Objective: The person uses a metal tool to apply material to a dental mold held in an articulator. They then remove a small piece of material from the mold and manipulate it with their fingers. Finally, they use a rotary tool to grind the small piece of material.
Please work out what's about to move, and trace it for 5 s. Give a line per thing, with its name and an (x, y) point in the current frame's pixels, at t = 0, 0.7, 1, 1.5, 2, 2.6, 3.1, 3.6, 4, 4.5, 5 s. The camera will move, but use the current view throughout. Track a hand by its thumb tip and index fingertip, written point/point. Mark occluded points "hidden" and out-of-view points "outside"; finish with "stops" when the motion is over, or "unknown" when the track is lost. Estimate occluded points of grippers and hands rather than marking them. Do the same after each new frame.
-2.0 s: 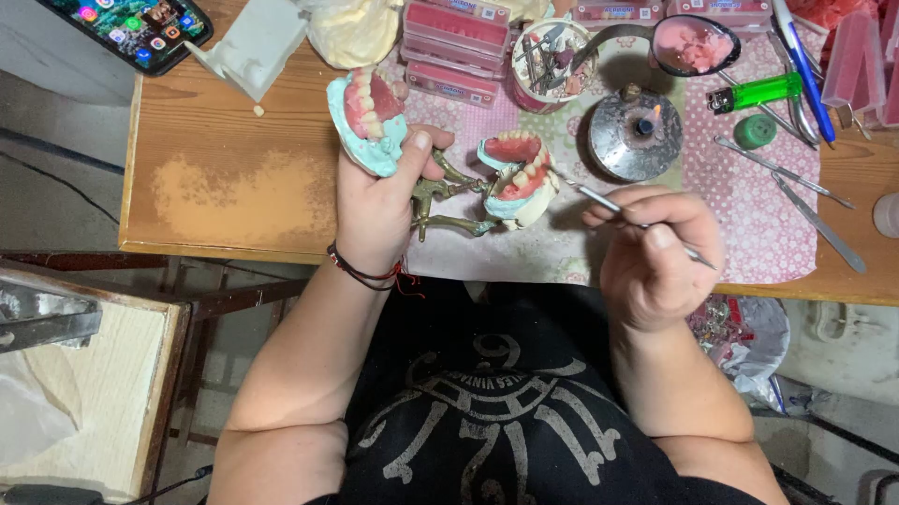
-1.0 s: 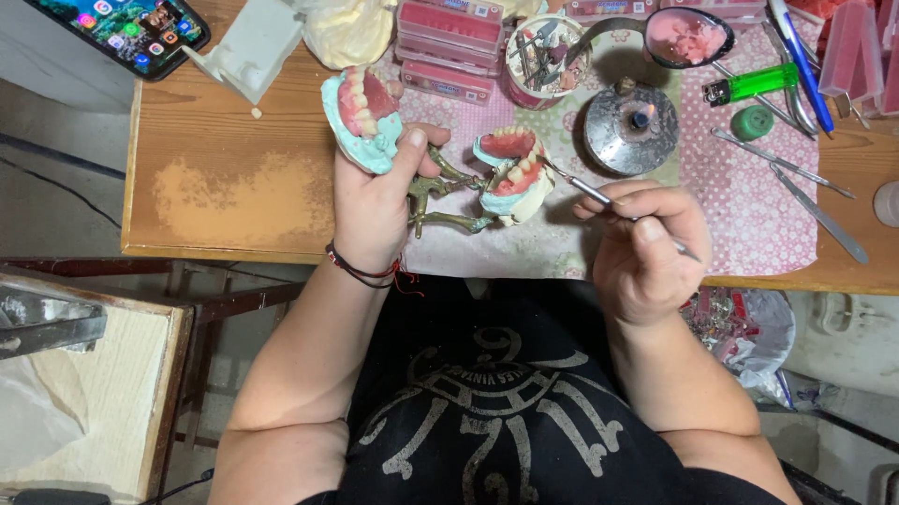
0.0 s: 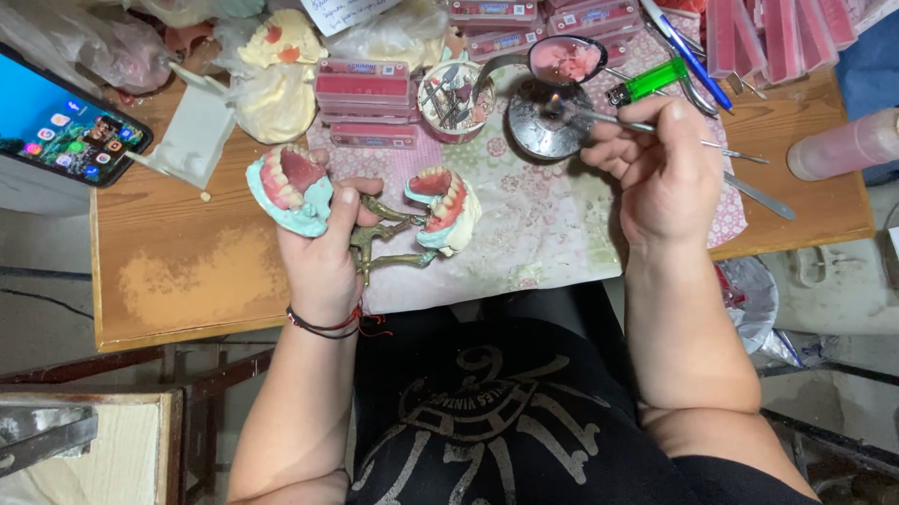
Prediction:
metal wax spatula: (639, 126) (655, 76) (649, 73) (651, 75) (634, 120) (616, 151) (543, 229) (548, 228) (538, 206) (541, 195) (536, 229)
left hand: (355, 183)/(362, 209) (349, 190)/(327, 159) (350, 190)/(331, 163) (351, 188)/(337, 168) (353, 190)/(333, 160) (352, 191)/(357, 189) (355, 195)/(349, 176) (355, 196)/(326, 160) (353, 195)/(338, 186) stops
right hand: (675, 109)/(629, 112) (678, 62)/(654, 65) (672, 58)/(646, 58) (691, 66)/(657, 65) (659, 115)/(635, 111) (636, 145)/(616, 151) (556, 233)/(538, 224) (560, 232)/(544, 226) (570, 200)/(544, 201) (573, 193)/(549, 189) (559, 238)/(532, 228)

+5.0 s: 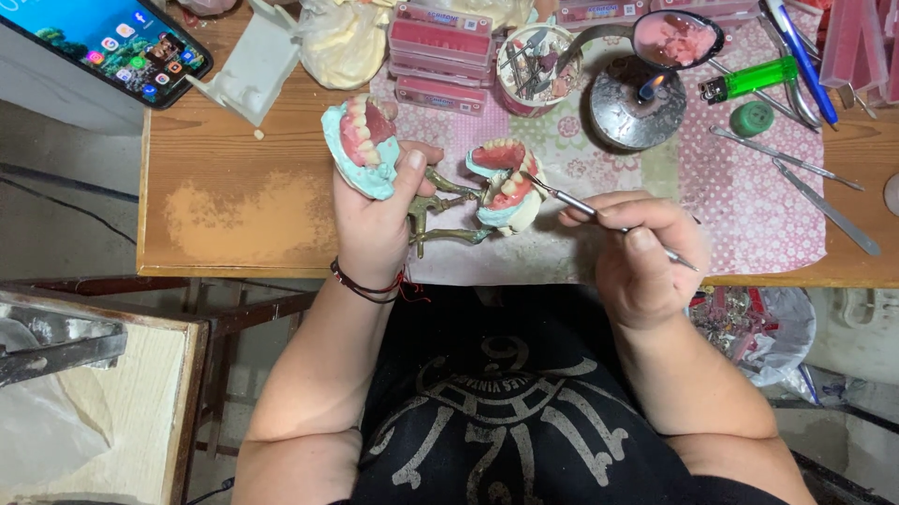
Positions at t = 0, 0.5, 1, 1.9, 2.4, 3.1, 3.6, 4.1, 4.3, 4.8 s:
articulator with dental molds: (434, 175) (434, 176) (433, 175) (446, 185) (464, 176) stops
metal wax spatula: (608, 222) (600, 232) (595, 242) (720, 141) (725, 144) (716, 147) (719, 148) (716, 146) (712, 147) (668, 221)
left hand: (420, 155)/(402, 147) (424, 152)/(411, 148) (423, 153)/(411, 148) (440, 154)/(399, 111) (470, 155)/(435, 106) (477, 183)/(428, 89) (474, 177)/(435, 88) (468, 169)/(449, 108) stops
right hand: (634, 236)/(603, 221) (618, 255)/(592, 235) (604, 264)/(584, 244) (736, 134)/(713, 114) (734, 143)/(716, 121) (734, 145)/(705, 125) (740, 147)/(709, 124) (733, 148)/(704, 124) (731, 148)/(701, 125) (667, 212)/(655, 180)

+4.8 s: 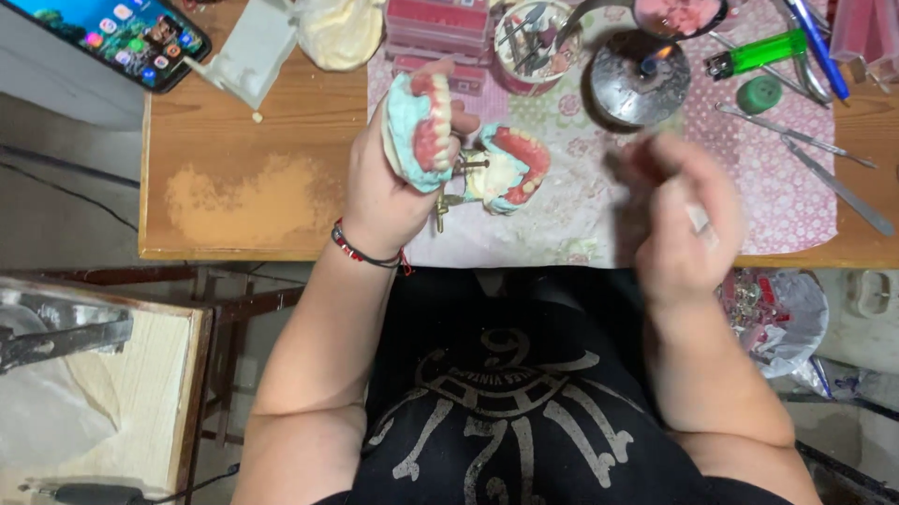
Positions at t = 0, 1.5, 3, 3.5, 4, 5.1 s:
metal wax spatula: (671, 194) (558, 246) (560, 247) (561, 249) (568, 248) (560, 258)
left hand: (461, 137)/(447, 74) (452, 138)/(419, 73) (457, 138)/(425, 70) (453, 139)/(420, 71) (453, 141)/(426, 77) (458, 143)/(417, 71)
right hand: (670, 182)/(658, 151) (562, 261)/(548, 249) (559, 261)/(539, 244) (566, 265)/(546, 249) (575, 264)/(553, 245) (558, 256)/(546, 248)

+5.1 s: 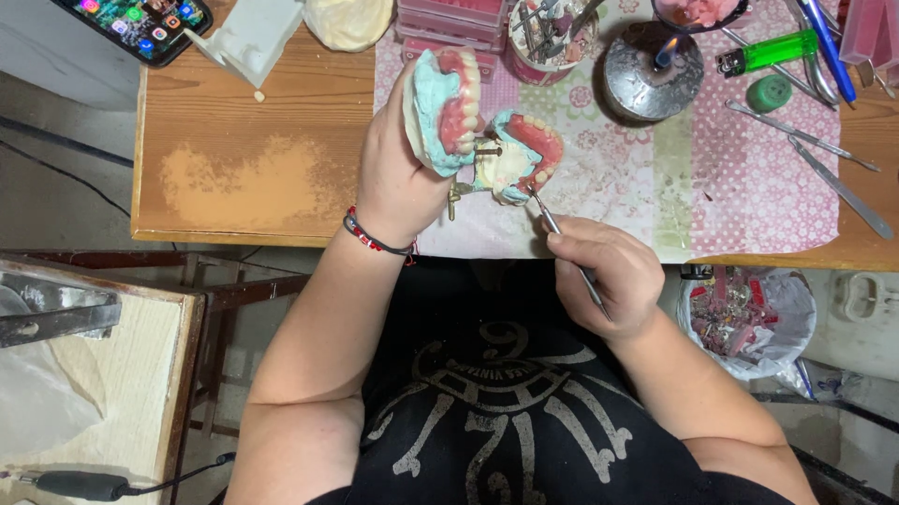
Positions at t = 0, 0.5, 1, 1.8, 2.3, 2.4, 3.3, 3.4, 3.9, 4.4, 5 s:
metal wax spatula: (569, 252) (764, 129) (770, 95) (585, 258) (572, 255) (571, 254) (701, 180) (765, 123) (780, 115) (579, 254) (581, 252)
left hand: (473, 132)/(434, 57) (473, 127)/(458, 72) (464, 121)/(468, 67) (473, 130)/(452, 74) (473, 130)/(452, 67) (473, 131)/(438, 54) (475, 129)/(455, 74) (469, 125)/(462, 63) (464, 125)/(465, 66) (468, 130)/(452, 71) (470, 134)/(447, 64)
right hand: (567, 251)/(556, 242) (761, 123)/(773, 98) (762, 82)/(769, 77) (569, 251)/(588, 262) (554, 245)/(576, 260) (555, 245)/(576, 258) (672, 165)/(717, 178) (728, 100)/(770, 117) (750, 91)/(780, 104) (565, 243)/(587, 265) (569, 241)/(583, 262)

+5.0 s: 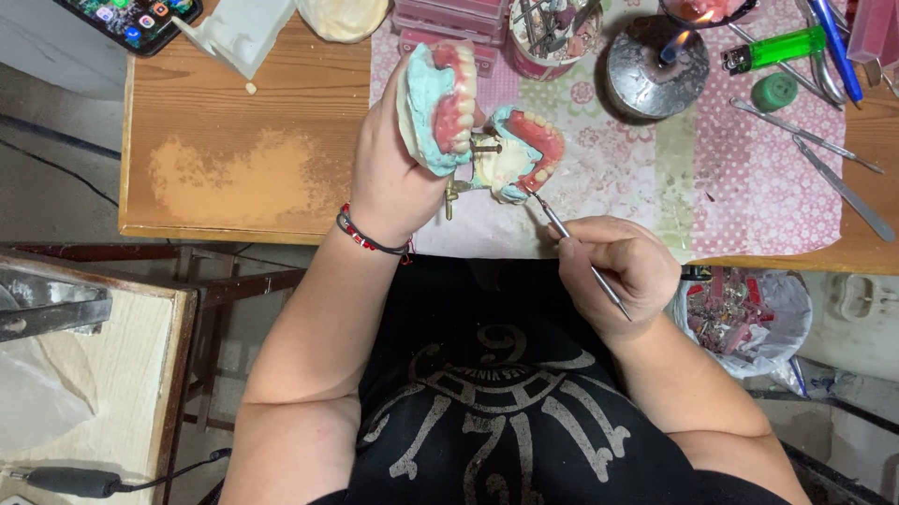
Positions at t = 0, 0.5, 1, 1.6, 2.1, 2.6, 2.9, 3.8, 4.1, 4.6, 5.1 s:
metal wax spatula: (580, 254) (572, 256) (568, 253) (724, 172) (779, 105) (619, 252) (576, 254) (570, 258) (571, 258) (573, 259) (587, 255)
left hand: (467, 130)/(444, 58) (475, 128)/(446, 59) (478, 129)/(446, 58) (466, 125)/(453, 66) (462, 120)/(461, 65) (467, 131)/(441, 61) (465, 132)/(441, 56) (469, 128)/(442, 59) (468, 131)/(446, 62) (461, 132)/(442, 60) (462, 128)/(452, 69)
right hand: (567, 243)/(581, 264) (555, 244)/(577, 264) (553, 245)/(579, 263) (705, 141)/(743, 176) (742, 81)/(783, 88) (596, 255)/(621, 257) (558, 238)/(580, 260) (559, 246)/(581, 272) (560, 244)/(581, 266) (560, 243)/(585, 269) (563, 243)/(584, 275)

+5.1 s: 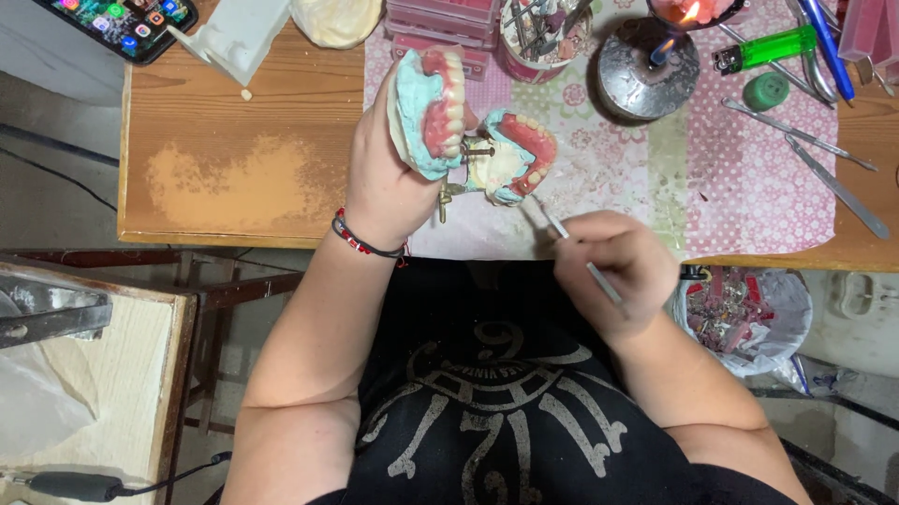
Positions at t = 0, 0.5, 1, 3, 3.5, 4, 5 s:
metal wax spatula: (580, 255) (815, 86) (834, 72) (714, 166) stops
small artificial tooth: (244, 94) (244, 94) (244, 94) (244, 94) hidden hidden (504, 268)
left hand: (455, 131)/(444, 73) (456, 134)/(436, 62) (474, 89)/(484, 42) (374, 174)/(345, 108) (247, 87)/(244, 101) (315, 155)/(308, 150) (505, 273)/(500, 261)
right hand: (556, 244)/(578, 276) (768, 63)/(822, 64) (772, 83)/(812, 74) unknown

